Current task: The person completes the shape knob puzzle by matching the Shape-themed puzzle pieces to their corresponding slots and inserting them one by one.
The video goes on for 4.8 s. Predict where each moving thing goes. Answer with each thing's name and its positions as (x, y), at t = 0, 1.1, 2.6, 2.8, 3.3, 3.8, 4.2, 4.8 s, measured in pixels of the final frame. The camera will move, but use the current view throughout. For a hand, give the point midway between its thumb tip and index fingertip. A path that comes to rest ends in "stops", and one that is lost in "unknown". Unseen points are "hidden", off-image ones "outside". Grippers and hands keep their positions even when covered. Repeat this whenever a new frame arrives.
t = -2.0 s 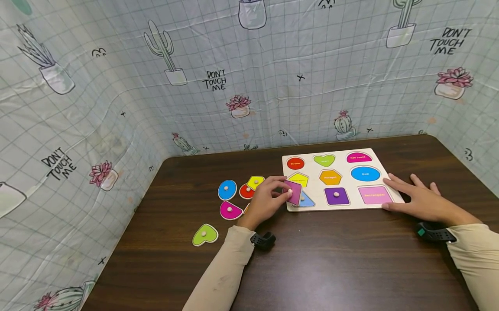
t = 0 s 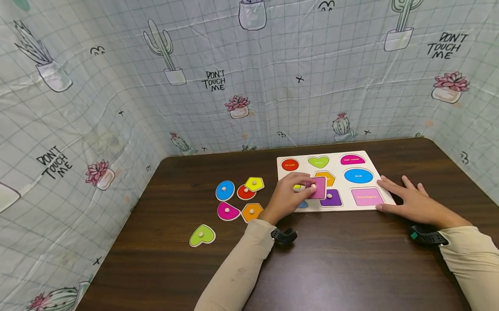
pink rectangle puzzle piece: (316, 187) (324, 182) (361, 181) (364, 185) (364, 189) (366, 190) (369, 192) (373, 194)
left hand: (316, 185) (325, 179) (361, 178) (364, 181) (364, 185) (366, 188) (369, 190) (371, 191)

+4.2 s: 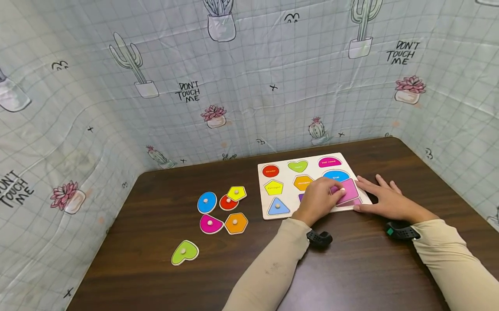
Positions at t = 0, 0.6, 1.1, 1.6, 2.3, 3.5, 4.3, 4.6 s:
left hand: (345, 190) (347, 191) (347, 191) (347, 192) (348, 193) (346, 192) (336, 187) (326, 189)

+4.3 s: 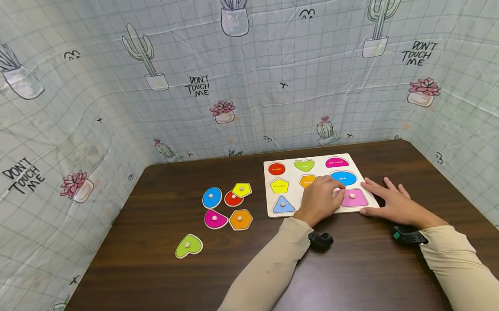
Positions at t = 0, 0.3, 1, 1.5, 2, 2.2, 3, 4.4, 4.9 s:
left hand: (344, 189) (333, 189) (304, 188) (274, 179) (256, 177) (252, 178) (247, 183) (246, 187) (245, 187)

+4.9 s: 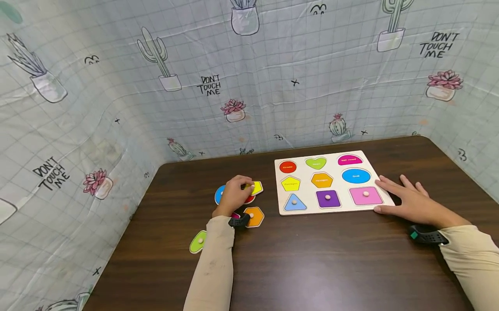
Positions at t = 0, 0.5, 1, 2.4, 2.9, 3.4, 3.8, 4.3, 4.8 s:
yellow pentagon puzzle piece: (254, 187) (255, 186) (255, 185) (273, 180) (283, 179) (287, 181) stops
left hand: (256, 185) (257, 184) (258, 182) (275, 178) (284, 178) (287, 179) (291, 180) stops

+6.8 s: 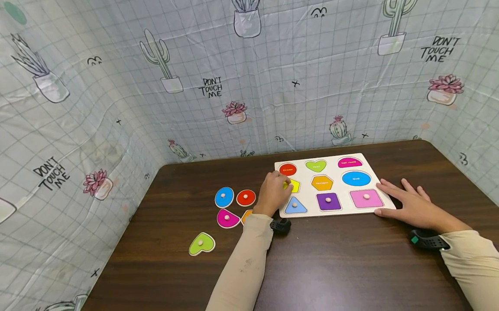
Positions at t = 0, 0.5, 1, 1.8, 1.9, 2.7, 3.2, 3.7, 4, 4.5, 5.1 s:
left hand: (291, 185) (290, 183) (284, 185) (262, 199) (260, 202) (252, 213) (253, 215) (253, 216) (253, 215) (252, 211) (253, 208)

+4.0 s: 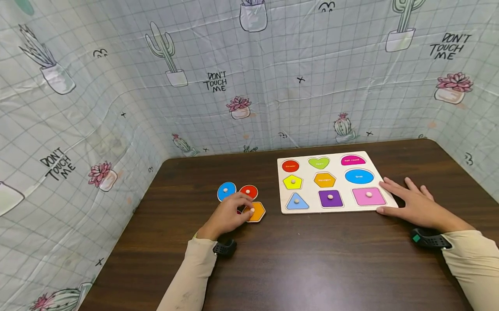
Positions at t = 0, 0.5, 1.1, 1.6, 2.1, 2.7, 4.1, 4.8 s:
orange hexagon puzzle piece: (254, 212) (253, 209) (254, 206) (260, 197) (266, 190) (274, 184) (294, 184) (308, 181)
left hand: (255, 210) (254, 207) (255, 204) (262, 197) (267, 189) (275, 183) (294, 184) (306, 181)

